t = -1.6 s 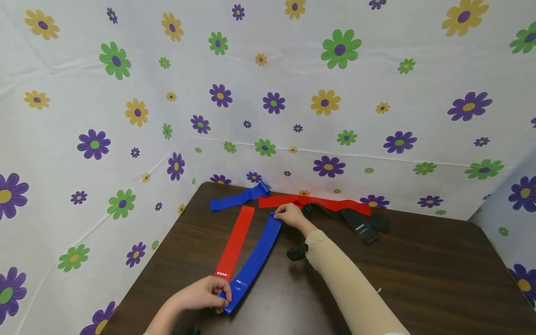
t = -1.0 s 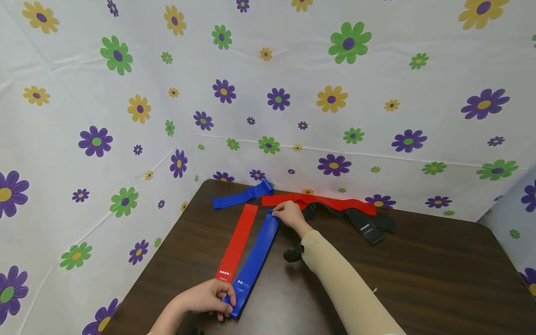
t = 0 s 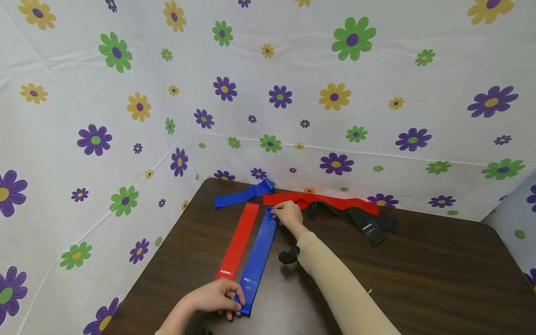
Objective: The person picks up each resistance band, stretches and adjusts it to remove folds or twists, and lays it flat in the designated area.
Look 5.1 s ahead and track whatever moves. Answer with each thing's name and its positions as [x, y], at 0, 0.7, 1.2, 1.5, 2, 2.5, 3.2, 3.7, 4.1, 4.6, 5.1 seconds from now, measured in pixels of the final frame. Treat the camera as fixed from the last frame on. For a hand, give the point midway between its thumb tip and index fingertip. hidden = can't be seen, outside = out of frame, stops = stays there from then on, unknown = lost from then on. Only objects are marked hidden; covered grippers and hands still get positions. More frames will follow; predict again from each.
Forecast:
left hand: [239, 312] [243, 311] [243, 310] [243, 308] [244, 308] [245, 306] [245, 306] [246, 304] [254, 297] [275, 273] [278, 237]
right hand: [271, 211] [270, 212] [270, 213] [270, 212] [269, 212] [270, 213] [268, 217] [268, 219] [278, 222] [320, 226] [356, 222]

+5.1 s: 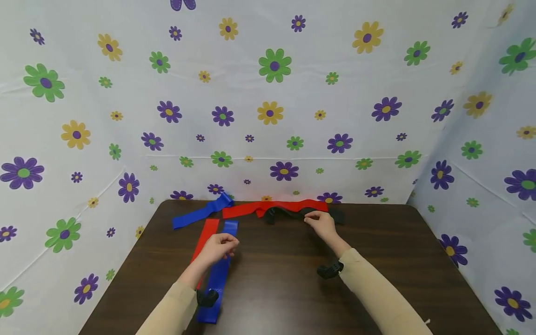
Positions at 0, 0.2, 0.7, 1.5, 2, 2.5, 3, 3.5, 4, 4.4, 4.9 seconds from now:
red resistance band: [256, 206] [256, 206] [256, 206] [256, 206] [256, 206] [256, 206] [259, 206] [259, 203] [257, 215] [256, 230] [259, 235]
left hand: [236, 245] [230, 236] [225, 228] [223, 219] [225, 216] [228, 215] [226, 210] [219, 203] [211, 220] [207, 226] [216, 231]
right hand: [306, 220] [310, 218] [301, 215] [292, 217] [289, 216] [288, 211] [292, 201] [300, 197] [299, 220] [297, 227] [300, 228]

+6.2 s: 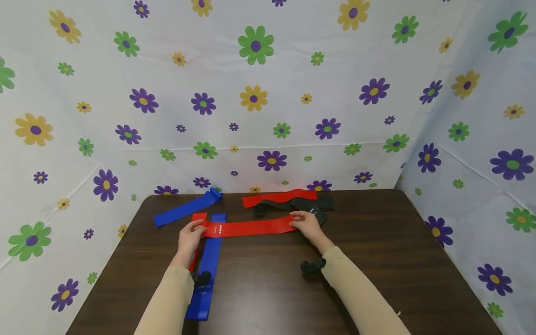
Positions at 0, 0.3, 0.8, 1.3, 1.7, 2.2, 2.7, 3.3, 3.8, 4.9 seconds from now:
red resistance band: [250, 228] [251, 225] [250, 222] [252, 224] [253, 227] [254, 234] [257, 241] [250, 245] [247, 249] [238, 253]
left hand: [201, 226] [201, 226] [201, 227] [204, 233] [206, 244] [210, 260] [216, 277] [216, 296] [220, 308] [216, 309]
right hand: [289, 220] [292, 219] [294, 213] [295, 206] [292, 202] [289, 201] [285, 202] [273, 202] [265, 201] [251, 205]

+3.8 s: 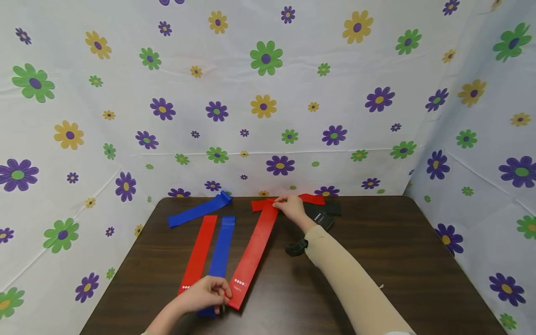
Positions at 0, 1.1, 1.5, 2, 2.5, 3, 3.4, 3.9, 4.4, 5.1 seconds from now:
red resistance band: [255, 250] [246, 253] [244, 254] [242, 255] [240, 256] [238, 257] stops
left hand: [228, 305] [224, 306] [222, 308] [222, 308] [221, 310] [221, 310] [224, 311] [225, 312] [223, 316] [204, 249]
right hand: [273, 204] [259, 208] [256, 212] [254, 212] [250, 214] [248, 219] [249, 220] [250, 219] [248, 225] [248, 226]

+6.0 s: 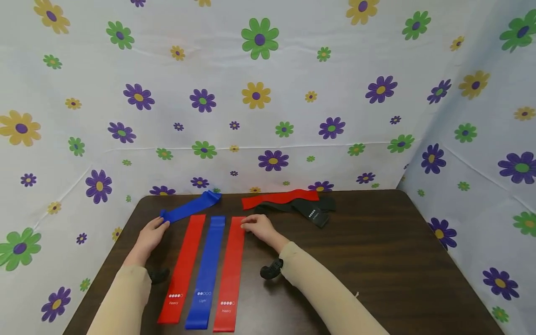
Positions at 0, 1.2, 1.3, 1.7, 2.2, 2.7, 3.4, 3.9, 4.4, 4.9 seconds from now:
blue resistance band: [191, 207] [243, 218] [247, 221] [264, 238] [279, 258] [285, 264] [282, 269] stops
left hand: [162, 220] [225, 261] [224, 268] [227, 288] [238, 299] [236, 309] [231, 302] [233, 314] [233, 316] [234, 308]
right hand: [239, 226] [239, 197] [244, 196] [270, 201] [293, 225] [309, 233] stops

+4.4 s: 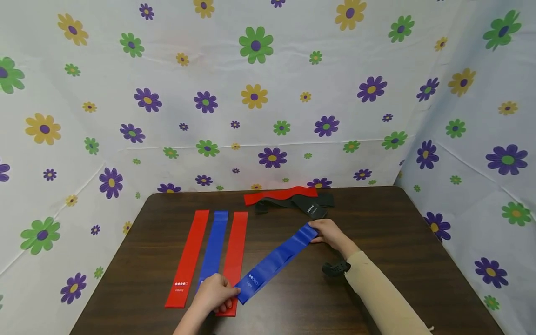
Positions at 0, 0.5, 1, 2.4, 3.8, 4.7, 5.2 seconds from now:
blue resistance band: [279, 260] [279, 258] [274, 253] [275, 254] [273, 254] [270, 259] [263, 260]
left hand: [234, 301] [235, 293] [226, 278] [232, 278] [238, 294] [250, 314] [245, 322]
right hand: [309, 227] [310, 227] [310, 226] [309, 225] [299, 219] [282, 215] [272, 213]

